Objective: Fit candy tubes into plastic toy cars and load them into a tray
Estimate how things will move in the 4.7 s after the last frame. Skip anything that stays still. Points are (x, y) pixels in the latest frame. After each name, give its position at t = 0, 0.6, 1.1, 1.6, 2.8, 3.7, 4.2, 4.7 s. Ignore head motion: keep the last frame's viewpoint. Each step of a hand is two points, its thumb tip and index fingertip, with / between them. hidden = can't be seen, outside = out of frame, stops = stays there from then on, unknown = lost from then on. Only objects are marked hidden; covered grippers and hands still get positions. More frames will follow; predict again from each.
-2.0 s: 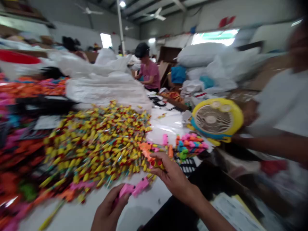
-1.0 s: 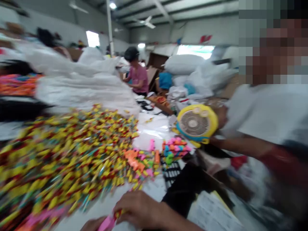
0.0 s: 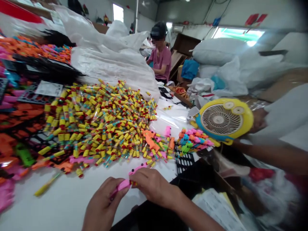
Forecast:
pink toy car: (122, 186) (127, 198) (152, 142) stops
pink toy car: hidden hidden hidden (43, 204) hidden (124, 164) (105, 193) (111, 189)
yellow-capped candy tube: (133, 184) (136, 205) hidden hidden hidden hidden hidden hidden
yellow-capped candy tube: hidden hidden hidden hidden (177, 121) (161, 141) (151, 153) (126, 179)
left hand: (132, 185)/(131, 183) (132, 197)/(130, 202) (44, 186)/(44, 179) (46, 210)/(41, 206) unknown
right hand: (137, 185)/(133, 181) (133, 204)/(135, 203) (155, 153)/(156, 143) (69, 197)/(57, 194) (168, 122)/(168, 118) (135, 165)/(134, 158) (145, 153)/(144, 147) (122, 185)/(119, 181)

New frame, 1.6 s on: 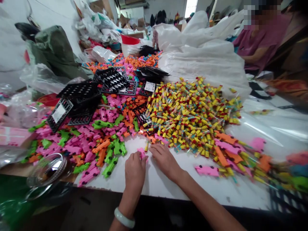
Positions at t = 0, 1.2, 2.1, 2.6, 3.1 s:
pink toy car: (141, 153) hidden (203, 153) (180, 167) (188, 167)
yellow-capped candy tube: hidden (297, 129) (253, 147) (233, 155) (201, 166)
right hand: (154, 156)/(149, 151) (274, 127)/(272, 121) (216, 158)/(212, 151) (225, 152)/(221, 146) (197, 168)/(193, 164)

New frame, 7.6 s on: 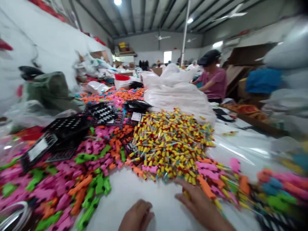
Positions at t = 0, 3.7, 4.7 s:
yellow-capped candy tube: (187, 194) (195, 196) (177, 212)
right hand: (181, 190)/(177, 181) (194, 199)/(188, 193) (178, 216)/(172, 210)

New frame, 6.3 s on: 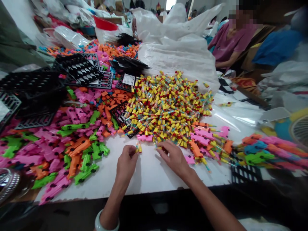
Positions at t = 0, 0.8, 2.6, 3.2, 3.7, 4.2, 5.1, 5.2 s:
pink toy car: (145, 137) (145, 137) hidden (159, 156) (159, 158) (159, 159) (197, 139) (200, 138)
yellow-capped candy tube: (159, 149) hidden hidden (170, 156) (171, 157) (167, 159) (211, 143) hidden
right hand: (158, 149)/(156, 147) (141, 156)/(139, 155) unknown

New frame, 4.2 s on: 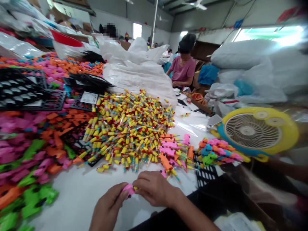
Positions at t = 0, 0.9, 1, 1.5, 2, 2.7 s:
pink toy car: (128, 190) (166, 155) stops
orange toy car: hidden hidden hidden (7, 215) (116, 183) (131, 180)
yellow-capped candy tube: (136, 188) (175, 158) hidden hidden hidden hidden
yellow-capped candy tube: hidden hidden hidden (127, 181) (126, 189) (153, 162)
left hand: (129, 191)/(130, 188) (40, 191)/(19, 187) (37, 197)/(27, 186) (20, 206)/(24, 199) (111, 183)/(115, 176) (133, 182)/(133, 177)
right hand: (136, 195)/(134, 189) (159, 163)/(160, 156) (145, 174)/(146, 166) (114, 187)/(118, 183) (113, 194)/(115, 193) (155, 165)/(153, 159)

